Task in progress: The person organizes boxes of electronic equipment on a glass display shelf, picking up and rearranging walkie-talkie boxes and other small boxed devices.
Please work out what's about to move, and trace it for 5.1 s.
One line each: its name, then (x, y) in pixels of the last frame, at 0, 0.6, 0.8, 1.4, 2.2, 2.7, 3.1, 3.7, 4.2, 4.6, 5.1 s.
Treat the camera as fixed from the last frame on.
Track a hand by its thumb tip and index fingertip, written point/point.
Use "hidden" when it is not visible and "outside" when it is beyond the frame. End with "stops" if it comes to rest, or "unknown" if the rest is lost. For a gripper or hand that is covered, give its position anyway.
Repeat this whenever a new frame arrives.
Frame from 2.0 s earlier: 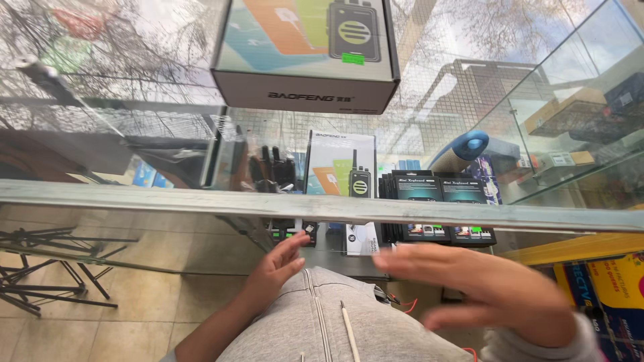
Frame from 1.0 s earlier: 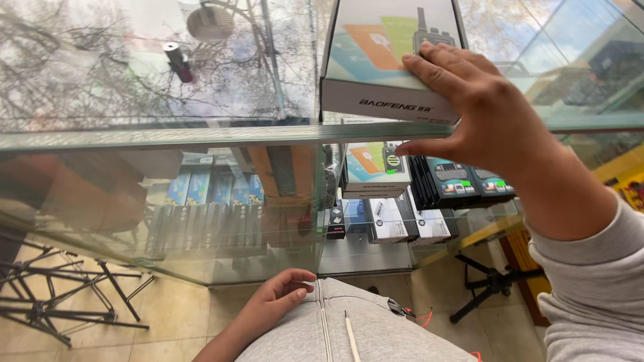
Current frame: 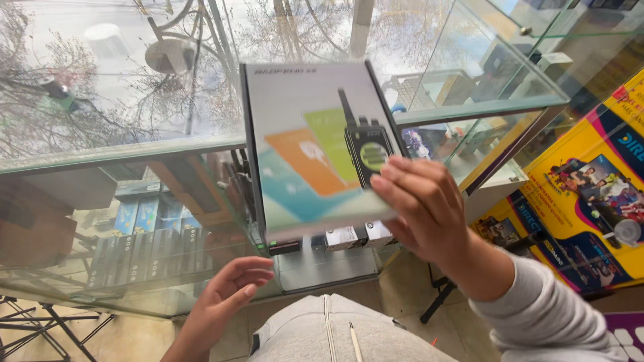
white Baofeng walkie-talkie box: (322, 146) (377, 248) (360, 251) (331, 203) (302, 152) stops
right hand: (382, 214)/(378, 177) (447, 277)/(446, 267) (410, 274)/(401, 258) (388, 242)/(364, 202) (333, 167)/(341, 159) (332, 173)/(337, 158) (376, 210)/(372, 198) (432, 244)/(424, 240) (441, 246)/(431, 239) (428, 252)/(427, 266) (605, 246)/(532, 194)

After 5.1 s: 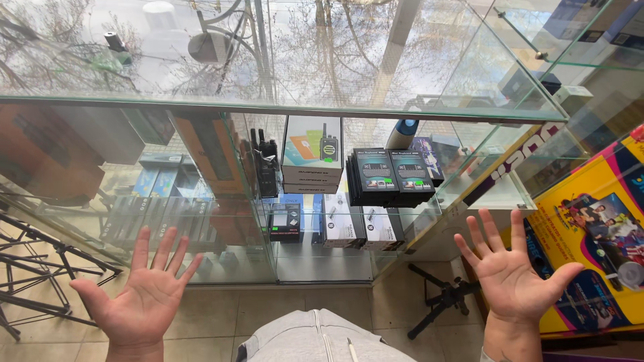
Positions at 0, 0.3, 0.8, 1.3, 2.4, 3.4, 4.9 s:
left hand: (75, 285)/(148, 223) (94, 280)/(163, 222) (137, 259)/(149, 299) (142, 265)/(148, 305) (161, 259)/(175, 277) (171, 276)/(172, 275) (200, 280)/(201, 278)
right hand: (581, 267)/(518, 208) (593, 274)/(520, 214) (536, 251)/(541, 296) (519, 250)/(527, 293) (501, 249)/(512, 289) (484, 242)/(489, 264) (427, 252)/(433, 267)

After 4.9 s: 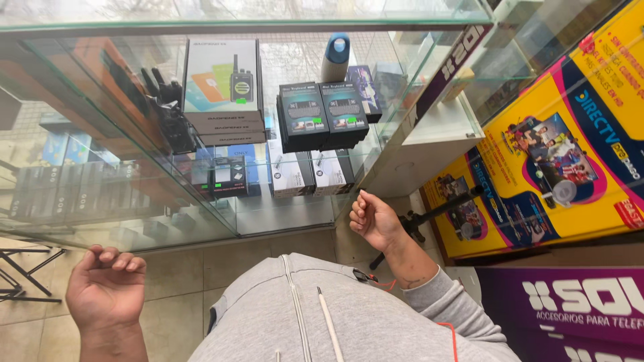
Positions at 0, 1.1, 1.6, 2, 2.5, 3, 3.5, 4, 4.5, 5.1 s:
white Baofeng walkie-talkie box: (223, 80) (223, 80) (218, 96) (220, 100) (226, 145) (102, 195) outside outside outside outside
left hand: (94, 253)/(95, 251) (77, 259)/(80, 259) (68, 202)/(70, 202) (98, 181)/(102, 182) (117, 197)/(124, 194) (118, 232)/(132, 218) (100, 233)/(111, 227) (55, 214)/(66, 211) (29, 196)/(39, 194) (31, 180)/(38, 177)
right hand: (360, 191)/(365, 206) (249, 110)/(272, 94) (265, 118)/(276, 126) (277, 122)/(288, 127) (319, 140)/(303, 137) (252, 124)/(213, 120) outside outside (121, 3)/outside outside

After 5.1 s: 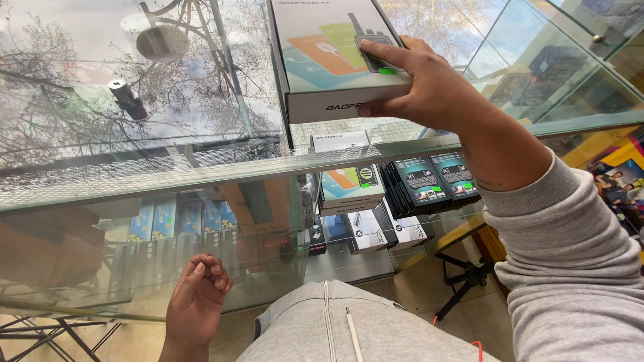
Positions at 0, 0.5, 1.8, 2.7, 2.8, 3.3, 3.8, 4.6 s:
white Baofeng walkie-talkie box: (337, 55) (338, 58) (360, 80) stops
white Baofeng walkie-talkie box: (348, 176) (348, 176) (345, 177) (370, 189) (378, 193) (412, 259) (450, 148) (401, 17)
left hand: (202, 267)/(210, 264) (205, 264)/(213, 260) (203, 289)/(211, 286) (266, 304)/(273, 300) (277, 304)/(283, 300) (312, 309)/(318, 302) (285, 331)/(293, 323) (249, 311)/(257, 305)
right hand: (361, 113)/(361, 44) (367, 120)/(386, 35) (370, 191)/(369, 191) (401, 195)/(394, 197) (417, 200)/(409, 201) (471, 222)/(448, 231) (564, 116)/(505, 113) (416, 66)/outside

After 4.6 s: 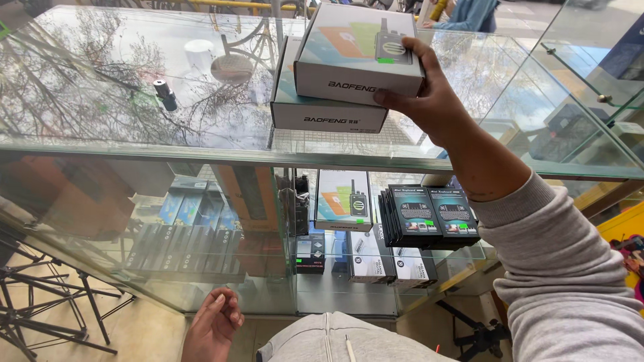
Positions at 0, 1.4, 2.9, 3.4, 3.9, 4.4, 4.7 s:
white Baofeng walkie-talkie box: (358, 55) (331, 79) stops
white Baofeng walkie-talkie box: (343, 199) (343, 199) (341, 200) (342, 199) (339, 200) (349, 186) (368, 178)
left hand: (221, 298)/(229, 294) (220, 298)/(229, 294) (189, 306)/(196, 302) (186, 310)/(193, 305) (191, 309)/(198, 305) (199, 302)/(207, 298) (228, 295)/(235, 293)
right hand: (380, 97)/(402, 42) (377, 127)/(409, 68) (361, 208)/(371, 213) (361, 203)/(368, 217) (359, 197)/(363, 220) (366, 184)/(367, 191) (394, 184)/(391, 188)

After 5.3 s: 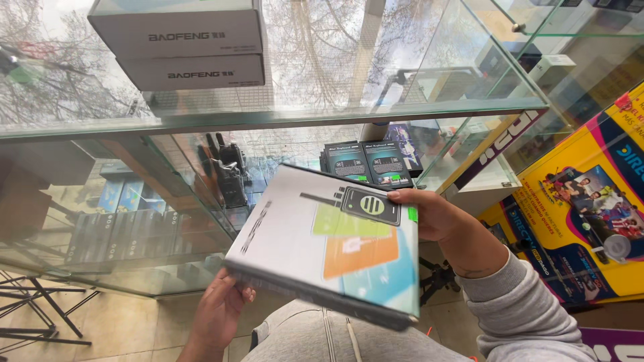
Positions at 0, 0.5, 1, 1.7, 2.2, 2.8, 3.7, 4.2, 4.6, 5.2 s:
white Baofeng walkie-talkie box: (196, 73) (196, 73) (196, 73) (196, 73) (196, 73) (196, 73) (196, 73) (196, 73) (220, 74) (232, 45)
white Baofeng walkie-talkie box: (181, 25) (181, 25) (181, 25) (181, 25) (181, 25) (181, 25) (181, 25) (181, 25) (189, 35) (207, 8)
white Baofeng walkie-talkie box: (330, 241) (329, 112) outside outside outside outside outside outside (173, 11) outside
black walkie-talkie in plastic wrap: (232, 183) (232, 183) (232, 183) (232, 183) (232, 183) (232, 183) (248, 197) (295, 224) (334, 249) (347, 234)
left hand: (236, 274)/(239, 272) (219, 300)/(227, 295) (174, 291)/(182, 287) (139, 267)/(147, 265) (137, 254)/(146, 252) (144, 253)/(152, 252) (152, 271)/(159, 269) (187, 226)/(187, 219) (192, 73)/(189, 81) (215, 51)/(210, 42)
right hand: (390, 197)/(371, 211) (470, 82)/(443, 72) outside (259, 5)/outside (247, 3)/outside (252, 202)/(261, 175) (253, 213)/(257, 191) (305, 248)/(299, 222) (340, 272)/(331, 240) (354, 268)/(334, 228)

